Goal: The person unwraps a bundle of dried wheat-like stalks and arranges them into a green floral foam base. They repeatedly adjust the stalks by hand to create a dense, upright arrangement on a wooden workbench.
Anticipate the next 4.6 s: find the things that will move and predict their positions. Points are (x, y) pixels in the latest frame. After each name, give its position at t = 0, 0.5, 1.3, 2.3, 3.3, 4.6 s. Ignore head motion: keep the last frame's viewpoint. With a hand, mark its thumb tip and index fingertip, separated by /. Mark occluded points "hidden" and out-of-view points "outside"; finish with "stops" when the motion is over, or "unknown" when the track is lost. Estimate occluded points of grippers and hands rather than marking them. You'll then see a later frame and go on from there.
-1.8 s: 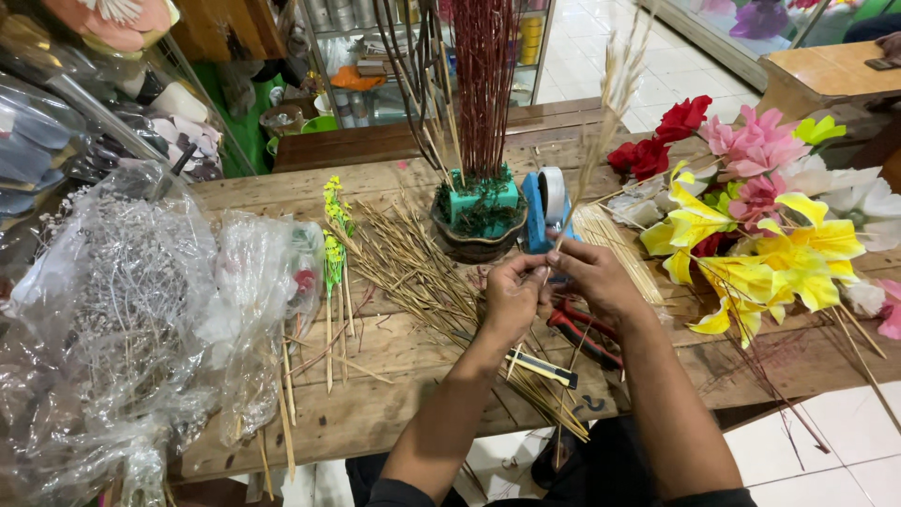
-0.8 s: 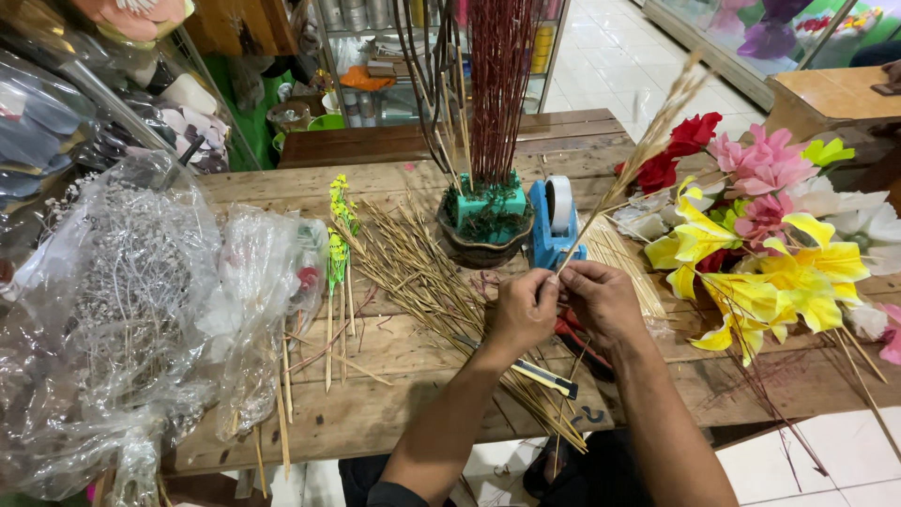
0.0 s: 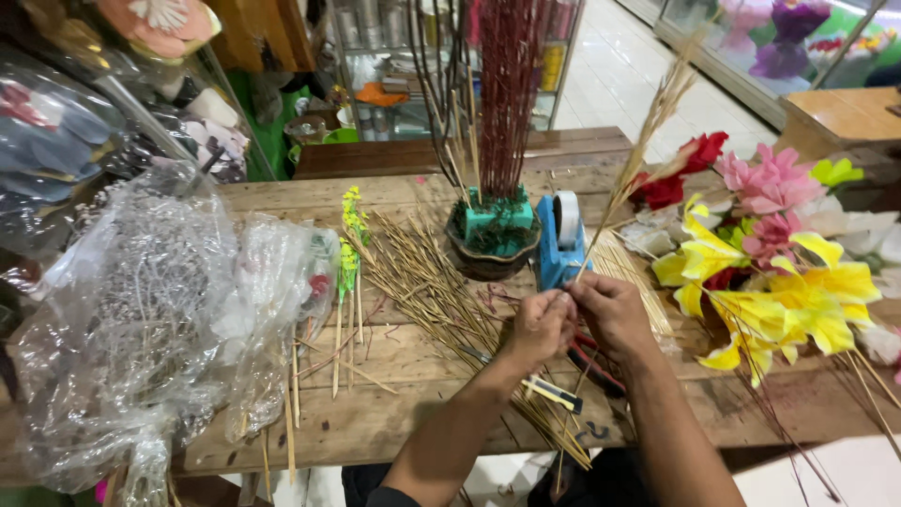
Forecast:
dried wheat-like stalk with feathery head: (618, 197) (607, 212) (623, 195) (642, 95) (575, 22) outside
left hand: (567, 297)/(577, 318) (567, 293)/(571, 311) (569, 298)/(577, 304) (521, 267)/(518, 253) (519, 267)/(508, 248) (519, 248)/(510, 239)
right hand: (568, 287)/(570, 295) (568, 288)/(570, 294) (576, 278)/(578, 281) (570, 193)/(565, 196) (531, 156)/(528, 167) (538, 164)/(533, 176)

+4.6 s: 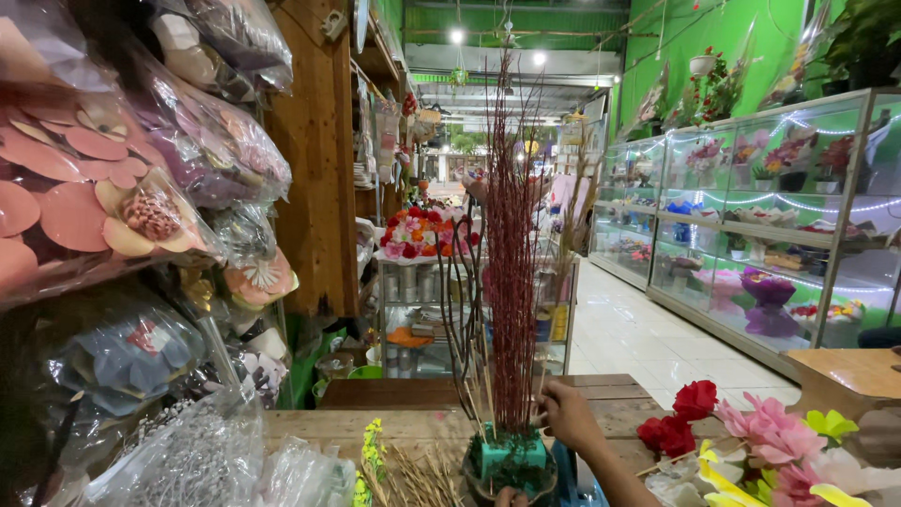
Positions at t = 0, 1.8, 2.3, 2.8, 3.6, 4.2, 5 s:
right hand: (542, 397)/(539, 407) (533, 417)/(543, 430) (529, 417)/(537, 429) (530, 411)/(531, 428) (529, 416)/(539, 429) (527, 404)/(527, 421) (530, 412)/(524, 413)

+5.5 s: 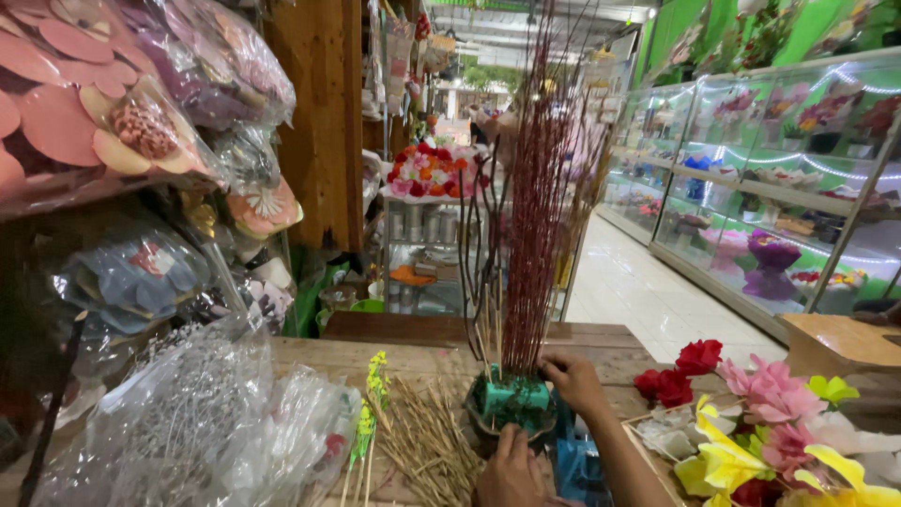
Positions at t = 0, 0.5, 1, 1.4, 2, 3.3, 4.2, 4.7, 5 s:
dried wheat-like stalk with feathery head: (574, 225) (576, 236) (546, 290) stops
small bunch of dried wheat-like stalks: hidden hidden hidden hidden (434, 394) (365, 424) (418, 408) (436, 434) (446, 424)
left hand: (536, 458)/(526, 432) (530, 452)/(524, 430) (514, 425)/(516, 419) (438, 409)/(438, 408) (443, 425)/(445, 425) (342, 402)/(345, 399) (438, 418)/(441, 417) (443, 422)/(441, 427) (453, 426)/(452, 428)
right hand: (541, 364)/(534, 364) (547, 364)/(540, 358) (546, 465)/(536, 456) (497, 484)/(493, 485) (462, 451)/(466, 449) (473, 487)/(462, 455) (480, 473)/(472, 468) (489, 470)/(481, 458) (488, 466)/(477, 465)

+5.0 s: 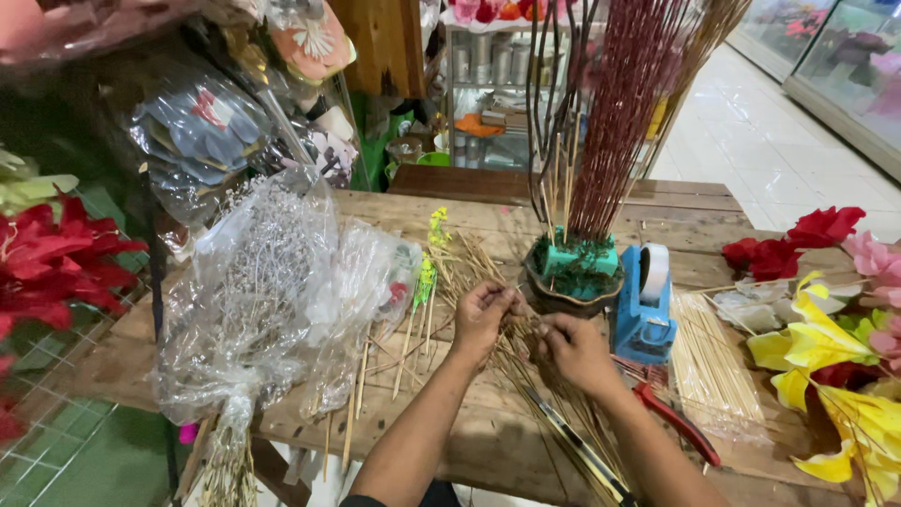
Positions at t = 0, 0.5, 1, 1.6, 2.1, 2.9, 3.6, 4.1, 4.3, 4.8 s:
small bunch of dried wheat-like stalks: (504, 289) (510, 292) (519, 295) (482, 278) (463, 278) (484, 306) (483, 299) (486, 305) (487, 310) (497, 313)
thin dried wheat-like stalk: hidden hidden hidden hidden hidden (562, 302) (611, 269) (572, 317) (571, 321) (575, 313)
left hand: (511, 291)/(510, 292) (529, 306)/(529, 309) (532, 312)/(535, 322) (496, 285)/(492, 282) (476, 280)/(475, 278) (500, 289)/(498, 289) (503, 292)/(497, 291) (502, 291)/(506, 287) (512, 301)/(516, 300) (521, 307)/(525, 305)
right hand: (545, 330)/(533, 328) (536, 327)/(534, 350) (549, 343)/(534, 346) (549, 350)/(547, 346) (547, 336)/(553, 337) (571, 326)/(567, 304) (646, 286)/(643, 290) (593, 340)/(586, 333) (597, 343)/(591, 329) (606, 338)/(594, 313)

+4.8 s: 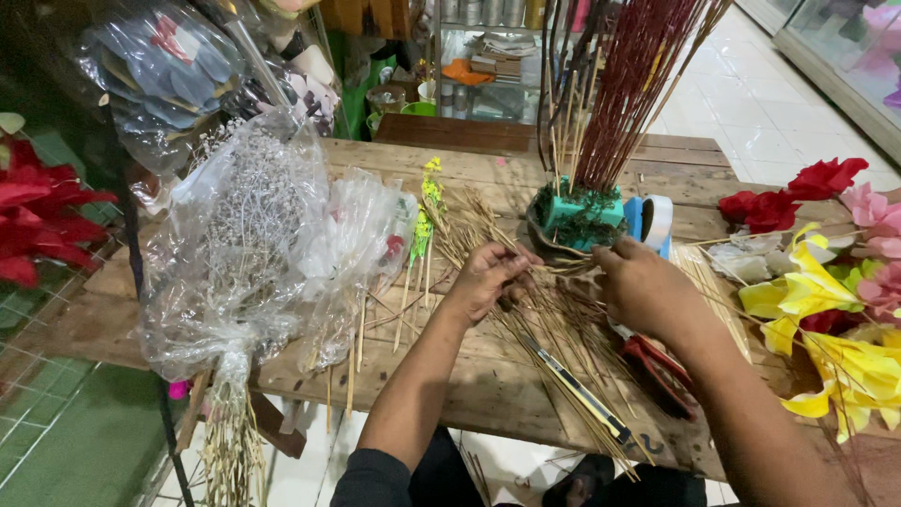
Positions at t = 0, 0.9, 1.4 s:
thin dried wheat-like stalk: (580, 263) (545, 260) (528, 256)
right hand: (611, 289)/(599, 264) (564, 266)/(561, 264) (550, 286)/(544, 282)

